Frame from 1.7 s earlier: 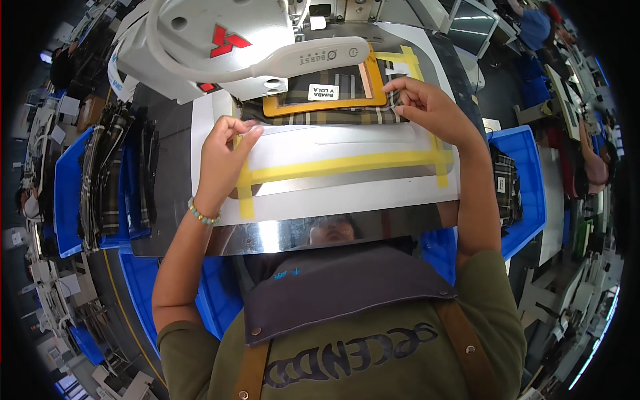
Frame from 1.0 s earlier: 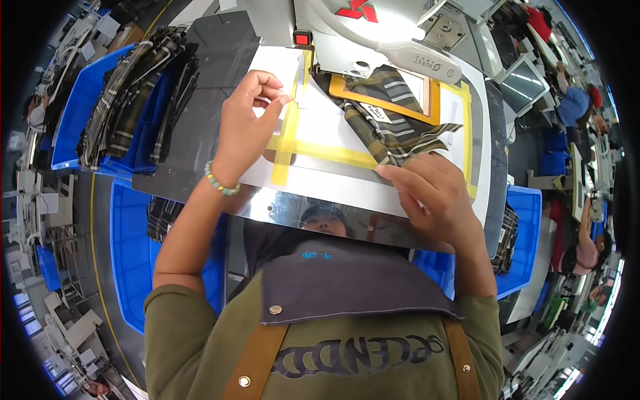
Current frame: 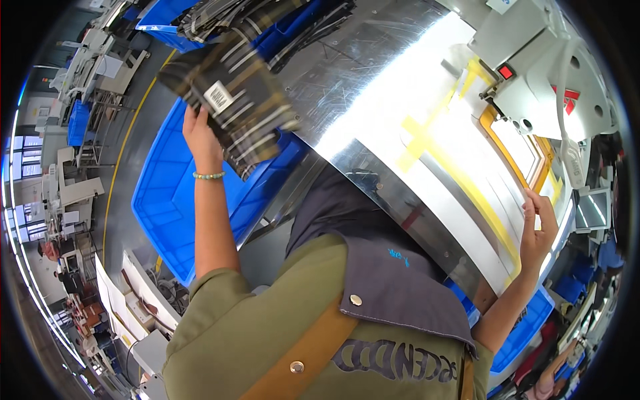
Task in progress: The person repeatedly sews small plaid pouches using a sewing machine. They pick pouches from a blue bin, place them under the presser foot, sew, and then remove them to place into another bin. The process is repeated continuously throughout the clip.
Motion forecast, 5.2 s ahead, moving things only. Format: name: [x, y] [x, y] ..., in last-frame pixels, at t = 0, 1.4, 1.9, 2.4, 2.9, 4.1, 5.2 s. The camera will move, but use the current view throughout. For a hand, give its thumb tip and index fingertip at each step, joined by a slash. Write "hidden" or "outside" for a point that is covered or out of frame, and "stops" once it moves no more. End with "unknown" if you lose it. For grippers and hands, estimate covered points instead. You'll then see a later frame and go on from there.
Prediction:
plaid pouch panel with labeled pocket: [228, 100] hidden hidden hidden hidden hidden [226, 144]
left hand: [205, 107]/[205, 93] [463, 154]/[474, 155] [466, 151]/[472, 148] [467, 164]/[478, 156] [439, 143]/[458, 119] [446, 151]/[458, 118] [413, 67]/[414, 39]
right hand: [530, 203]/[528, 191] [486, 191]/[496, 188] [489, 187]/[492, 182] [486, 177]/[490, 163] [500, 139]/[499, 132] [518, 179]/[513, 178] [528, 176]/[522, 173]

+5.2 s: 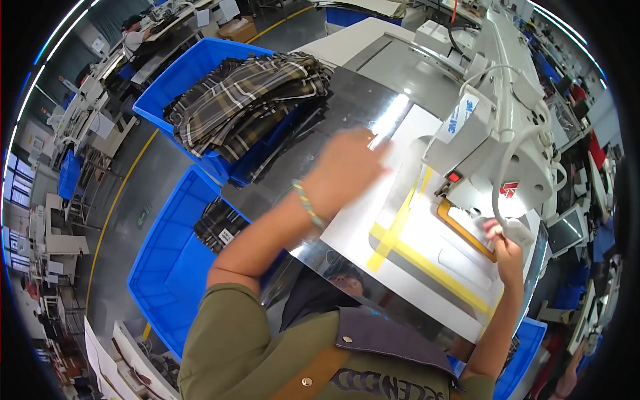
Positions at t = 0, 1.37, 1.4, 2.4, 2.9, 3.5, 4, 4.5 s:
plaid fabric panel: [245, 98] [346, 181] [344, 179] [457, 218] [453, 213] [453, 214] [453, 215] [454, 220]
left hand: [383, 173]/[383, 145] [350, 225]/[355, 221] [342, 224]/[348, 218] [413, 215]/[420, 214] [400, 211]/[415, 204] [389, 217]/[414, 201] [394, 218]/[413, 203] [397, 216]/[415, 207]
right hand: [495, 237]/[489, 236] [407, 241]/[411, 243] [407, 240]/[411, 243] [493, 281]/[494, 277] [494, 281]/[498, 269] [487, 283]/[502, 264] [490, 273]/[490, 268] [490, 283]/[491, 273]

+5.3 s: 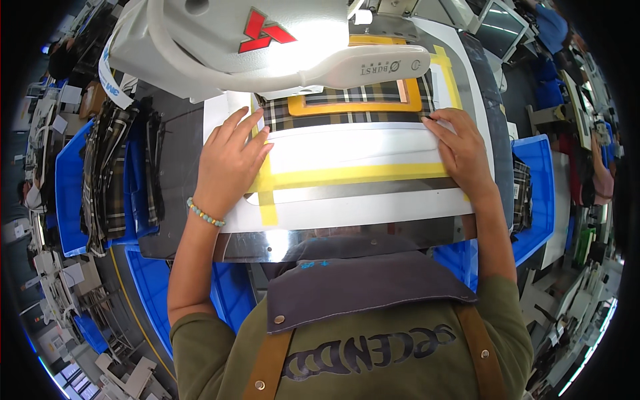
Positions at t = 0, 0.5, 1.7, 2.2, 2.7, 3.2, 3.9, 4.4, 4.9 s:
small plaid pocket piece with white label: hidden hidden hidden hidden [508, 186] [469, 97] [341, 80] [342, 85] [348, 81]
left hand: [266, 148]/[264, 133] [268, 154]/[270, 128] [252, 142]/[255, 130] [216, 126]/[217, 110] [213, 124]/[217, 110] [257, 136]/[263, 120] [276, 92]/[283, 76] [284, 94]/[292, 80] [264, 86]/[271, 74]
right hand: [441, 136]/[428, 122] [442, 136]/[427, 124] [435, 135]/[427, 127] [545, 146]/[548, 134] [508, 186]/[511, 187] [475, 94]/[471, 80] [340, 73]/[336, 71] [332, 93]/[310, 91] [330, 106]/[302, 104]

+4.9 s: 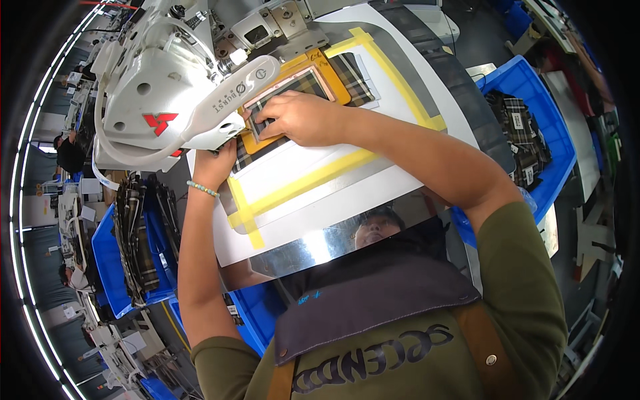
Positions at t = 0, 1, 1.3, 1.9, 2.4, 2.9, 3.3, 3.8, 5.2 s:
small plaid pocket piece with white label: [290, 102] [286, 96] [285, 98] [293, 121] [296, 135] [299, 132] [299, 127] [302, 125] [276, 145]
left hand: [233, 135]/[235, 123] [237, 133]/[234, 120] [234, 134]/[233, 120] [210, 143]/[211, 135] [210, 167]/[212, 158] [284, 163]/[295, 146] [319, 157]/[323, 128] [324, 152]/[322, 120] [311, 169]/[304, 136]
right hand: [286, 130]/[262, 138] [281, 119]/[264, 128] [280, 118]/[266, 127] [281, 123]/[265, 127] [310, 110]/[296, 110] [374, 133]/[352, 125] [362, 135]/[343, 127] [349, 118]/[332, 108] [326, 138]/[300, 122]

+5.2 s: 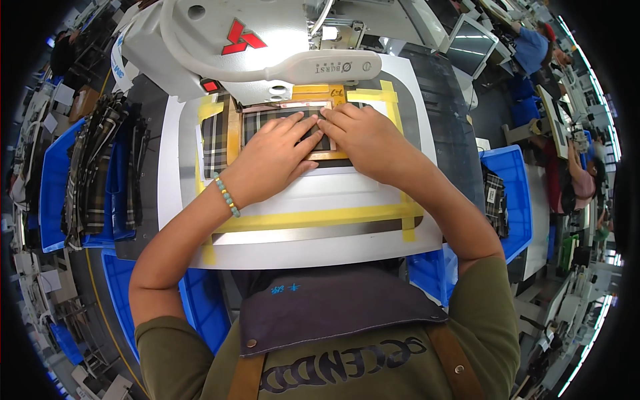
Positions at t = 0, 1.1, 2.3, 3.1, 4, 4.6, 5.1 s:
small plaid pocket piece with white label: [286, 130] [246, 133] stops
left hand: [312, 167]/[319, 133] [258, 165]/[266, 142] [250, 144]/[259, 129] [258, 128]/[255, 127] [263, 138]/[259, 134] stops
right hand: [337, 144]/[322, 120] [340, 155]/[321, 142] [298, 142]/[290, 138] [279, 127]/[282, 122] [275, 133]/[278, 128] [282, 128]/[279, 116] [275, 137]/[273, 125]

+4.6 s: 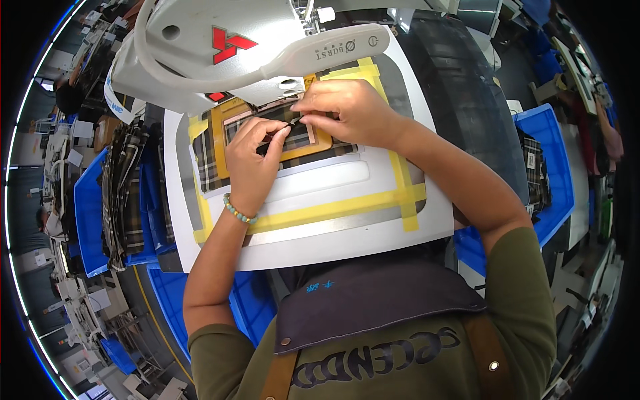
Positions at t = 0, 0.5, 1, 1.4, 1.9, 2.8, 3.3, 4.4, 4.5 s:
left hand: [285, 132]/[282, 128] [286, 132]/[284, 128] [285, 128]/[283, 123] [286, 130]/[283, 126] [287, 130]/[281, 130] [290, 141]/[290, 138] [300, 147]/[302, 136] [292, 152]/[306, 136] [292, 153]/[307, 137]
right hand: [306, 121]/[300, 109] [300, 131]/[296, 119] [302, 124]/[298, 116] [298, 130]/[293, 120] [301, 133]/[297, 125] [334, 133]/[327, 127] [321, 144]/[328, 143] [337, 147]/[322, 142] [338, 147]/[323, 142]

